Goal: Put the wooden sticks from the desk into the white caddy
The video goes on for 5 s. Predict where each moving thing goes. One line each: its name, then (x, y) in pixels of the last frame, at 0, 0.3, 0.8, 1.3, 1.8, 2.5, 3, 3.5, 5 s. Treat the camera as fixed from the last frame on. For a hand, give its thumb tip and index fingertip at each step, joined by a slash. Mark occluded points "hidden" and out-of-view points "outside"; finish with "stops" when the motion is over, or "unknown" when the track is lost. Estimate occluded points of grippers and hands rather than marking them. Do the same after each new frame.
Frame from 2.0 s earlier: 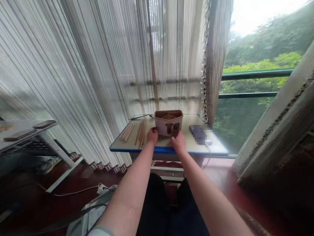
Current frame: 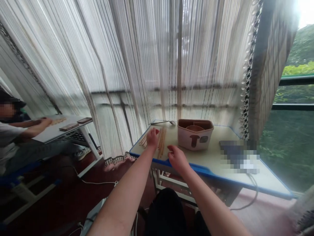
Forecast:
wooden stick: hidden hidden hidden hidden hidden (158, 143) (158, 142) (158, 140) (162, 136)
right hand: (172, 152)/(168, 146) (167, 142)/(165, 138) (164, 144)/(163, 141) (165, 139)/(162, 136) (160, 141)/(158, 141) (162, 142)/(160, 142) (166, 140)/(162, 139) (169, 141)/(164, 138) (164, 130)/(162, 133)

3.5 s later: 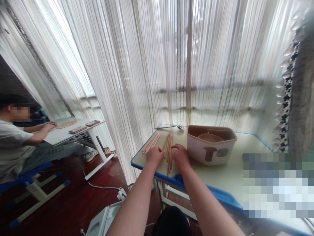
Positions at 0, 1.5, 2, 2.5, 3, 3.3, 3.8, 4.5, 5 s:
wooden stick: (163, 149) (169, 148) (165, 135) (181, 115) (215, 101) (218, 104) (213, 105) (212, 112) (209, 114)
left hand: (162, 152)/(161, 153) (166, 151)/(167, 153) (167, 152)/(168, 153) (185, 134)/(187, 133) (216, 117)/(216, 118) (216, 118)/(217, 119) (214, 118)/(214, 120) (211, 122)/(213, 121) (211, 122)/(213, 122)
right hand: (176, 151)/(171, 148) (171, 139)/(168, 142) (163, 127)/(161, 128) (183, 113)/(180, 111) (221, 103)/(217, 101) (222, 106)/(218, 105) (217, 107)/(214, 106) (214, 107)/(211, 107) (213, 105)/(211, 105)

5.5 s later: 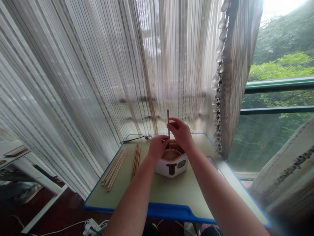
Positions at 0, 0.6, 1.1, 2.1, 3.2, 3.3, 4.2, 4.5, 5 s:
wooden stick: (169, 133) (168, 135) (168, 139) stops
wooden stick: hidden hidden hidden hidden (131, 166) (130, 166) (129, 155) (127, 152) (126, 151)
left hand: (169, 140)/(171, 139) (169, 139)/(170, 137) (169, 138)/(170, 137) (165, 137)/(166, 135) (130, 168)/(131, 168) (128, 169)/(130, 169) (121, 169)/(124, 166) (119, 168)/(122, 165) (120, 167)/(122, 164)
right hand: (169, 126)/(168, 121) (168, 126)/(167, 124) (168, 130)/(167, 129) (168, 131)/(167, 129) (138, 170)/(136, 168) (137, 170)/(135, 169) (137, 172)/(136, 171) stops

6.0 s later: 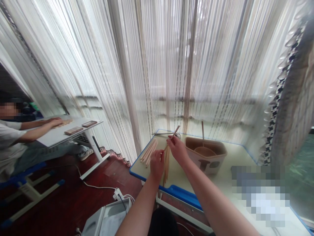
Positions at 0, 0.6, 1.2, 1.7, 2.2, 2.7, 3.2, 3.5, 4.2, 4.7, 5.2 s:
wooden stick: (169, 143) (188, 134) (211, 125) (215, 122) (211, 125) (210, 127) (208, 131) (209, 132) (207, 135) (207, 136) (206, 138)
left hand: (163, 154)/(164, 152) (186, 153)/(186, 150) (213, 141)/(212, 141) (217, 131)/(216, 131) (210, 134)/(209, 134) (210, 137)/(210, 139) (209, 136)/(208, 137) (202, 131)/(199, 131) (206, 128)/(206, 127) (207, 130)/(206, 129) (184, 132)/(180, 127)
right hand: (168, 140)/(167, 137) (191, 142)/(187, 137) (218, 131)/(212, 128) (224, 125)/(217, 122) (215, 129)/(211, 126) (213, 127)/(209, 125) (211, 127)/(208, 126) (210, 129)/(207, 128) (208, 136)/(206, 135) (208, 137)/(206, 137) (211, 134)/(209, 131)

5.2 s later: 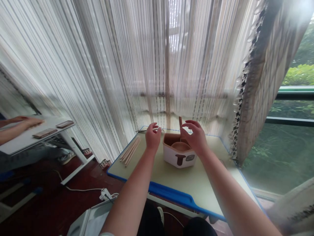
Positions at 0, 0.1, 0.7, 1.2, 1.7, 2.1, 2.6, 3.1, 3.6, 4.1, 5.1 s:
wooden stick: hidden hidden (144, 156) (142, 155) (142, 149) (144, 145) (145, 144) (150, 137) (179, 118) (186, 119) (186, 121)
left hand: (160, 128)/(157, 124) (150, 133)/(148, 129) (145, 155)/(143, 153) (142, 156)/(143, 156) (140, 152)/(141, 151) (142, 153)/(144, 150) (142, 155)/(144, 151) (150, 153)/(151, 151) (179, 139)/(181, 137) (186, 132)/(186, 130) (182, 128)/(180, 128)
right hand: (182, 129)/(182, 127) (174, 136)/(173, 132) (148, 163)/(144, 161) (150, 161)/(146, 160) (151, 160)/(149, 158) (151, 155)/(149, 153) (144, 147)/(144, 145) (150, 145)/(148, 142) (179, 130)/(177, 128) (189, 125)/(186, 123) (188, 128)/(186, 126)

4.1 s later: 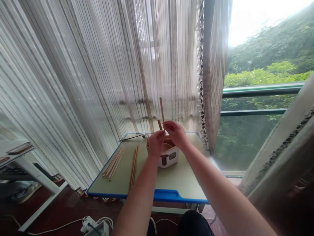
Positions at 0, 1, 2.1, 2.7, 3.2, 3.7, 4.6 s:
wooden stick: (163, 121) (164, 123) (164, 133) stops
left hand: (165, 132)/(165, 131) (161, 130)/(160, 129) (163, 128)/(162, 126) (164, 128)/(163, 126) (163, 130)/(162, 127) (137, 137)/(138, 131) (127, 161)/(128, 157)
right hand: (165, 126)/(163, 124) (167, 128)/(164, 127) (166, 135)/(164, 135) (165, 133)/(163, 135) (164, 135)/(162, 136) (163, 130)/(161, 126) (136, 170)/(136, 169)

